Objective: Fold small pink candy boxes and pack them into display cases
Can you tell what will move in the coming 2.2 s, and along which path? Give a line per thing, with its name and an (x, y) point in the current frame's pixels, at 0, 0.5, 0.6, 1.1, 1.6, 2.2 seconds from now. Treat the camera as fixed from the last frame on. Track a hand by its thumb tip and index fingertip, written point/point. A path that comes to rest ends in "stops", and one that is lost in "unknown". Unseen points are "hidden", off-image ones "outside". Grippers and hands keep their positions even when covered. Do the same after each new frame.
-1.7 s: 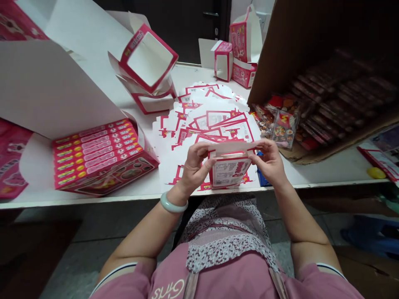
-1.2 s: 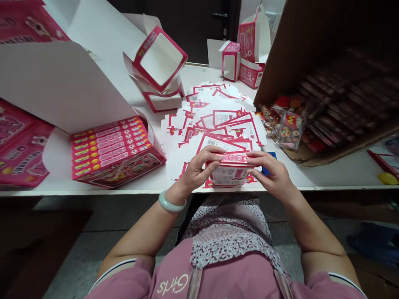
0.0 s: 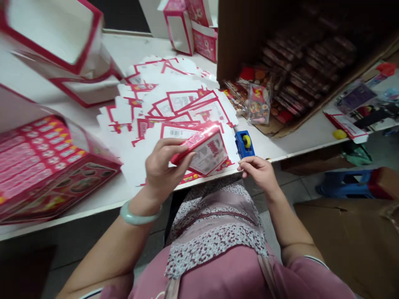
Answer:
small pink candy box: (203, 149) (190, 146) (187, 142) (190, 155) (188, 161) (187, 167)
left hand: (193, 155)/(189, 144) (169, 143)/(171, 128) (149, 146)/(143, 135) (180, 154)/(168, 136) (176, 173)/(170, 161) (180, 176)/(177, 171)
right hand: (239, 161)/(236, 163) (219, 144)/(229, 117) (229, 147)/(232, 132) (204, 124)/(202, 125) (208, 158)/(208, 153) (213, 165)/(202, 163)

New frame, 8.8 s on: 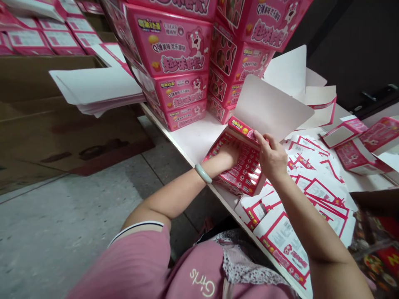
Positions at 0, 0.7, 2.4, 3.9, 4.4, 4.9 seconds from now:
small pink candy box: (243, 133) (247, 134) hidden (244, 139) (244, 141) (246, 142)
left hand: (237, 153)/(243, 148) (235, 154)/(238, 150) (239, 143)/(239, 140) (236, 139)/(236, 130) (240, 140)/(235, 135) (243, 138)/(236, 134)
right hand: (262, 146)/(252, 133) (255, 133)/(248, 121) unknown

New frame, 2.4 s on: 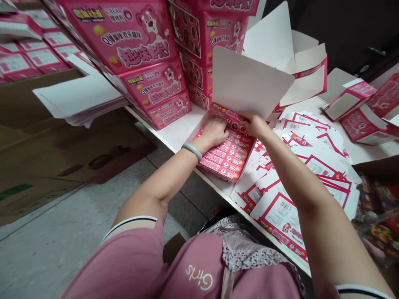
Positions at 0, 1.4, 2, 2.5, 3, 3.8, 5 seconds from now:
left hand: (226, 131)/(227, 128) (222, 126)/(221, 117) (227, 128)/(223, 123) (230, 125)/(223, 121) (204, 134)/(207, 124) (198, 134)/(204, 134) (197, 160)/(199, 156)

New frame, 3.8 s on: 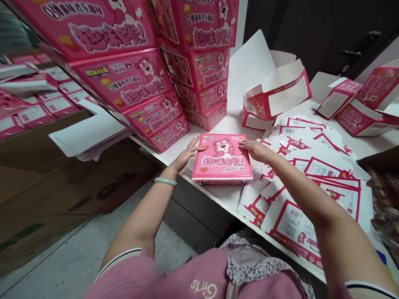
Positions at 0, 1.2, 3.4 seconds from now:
left hand: (199, 152)/(204, 151) (200, 178)/(201, 174) (208, 174)/(207, 170)
right hand: (240, 154)/(236, 152) (247, 179)/(240, 171) (254, 220)/(250, 214)

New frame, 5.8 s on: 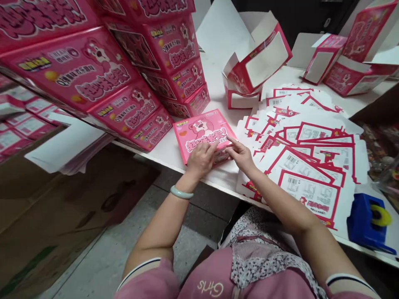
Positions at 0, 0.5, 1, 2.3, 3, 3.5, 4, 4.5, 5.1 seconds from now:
pink display case filled with candy boxes: (203, 139) (205, 137) (209, 119) (210, 97) (214, 91) (226, 94) (240, 97) stops
empty pink display case: (262, 60) (262, 60) (262, 60) (262, 60) (272, 18) (201, 138) (212, 140) (225, 138) (225, 138)
small pink candy box: (308, 196) (308, 196) (308, 196) (308, 196) (308, 196) (308, 196) (300, 191) (296, 185) (322, 142)
left hand: (215, 153)/(220, 144) (213, 154)/(222, 146) (207, 136)/(220, 130) (217, 110)/(208, 102) (227, 104)/(220, 99) (172, 143)/(178, 144) (225, 173)/(222, 161) (279, 189)/(295, 170) (336, 153)/(330, 139)
right hand: (225, 148)/(223, 136) (229, 150)/(229, 136) (232, 135)/(227, 127) (220, 99)/(225, 83) outside (189, 162)/(185, 159) (302, 204)/(302, 188) (323, 204)/(334, 193) (358, 166)/(347, 149)

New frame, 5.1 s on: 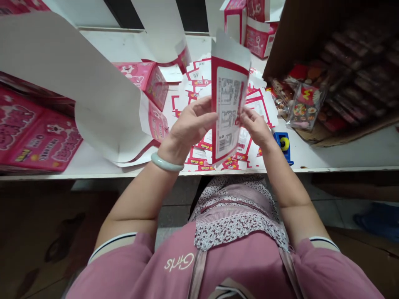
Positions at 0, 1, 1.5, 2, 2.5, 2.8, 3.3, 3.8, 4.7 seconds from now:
small pink candy box: (228, 104) (218, 111) (214, 115) (217, 131) (238, 142) (234, 147) (231, 151) (211, 137) (239, 143)
clear bag of candy: (305, 105) (288, 129) (276, 144) hidden hidden hidden hidden hidden hidden

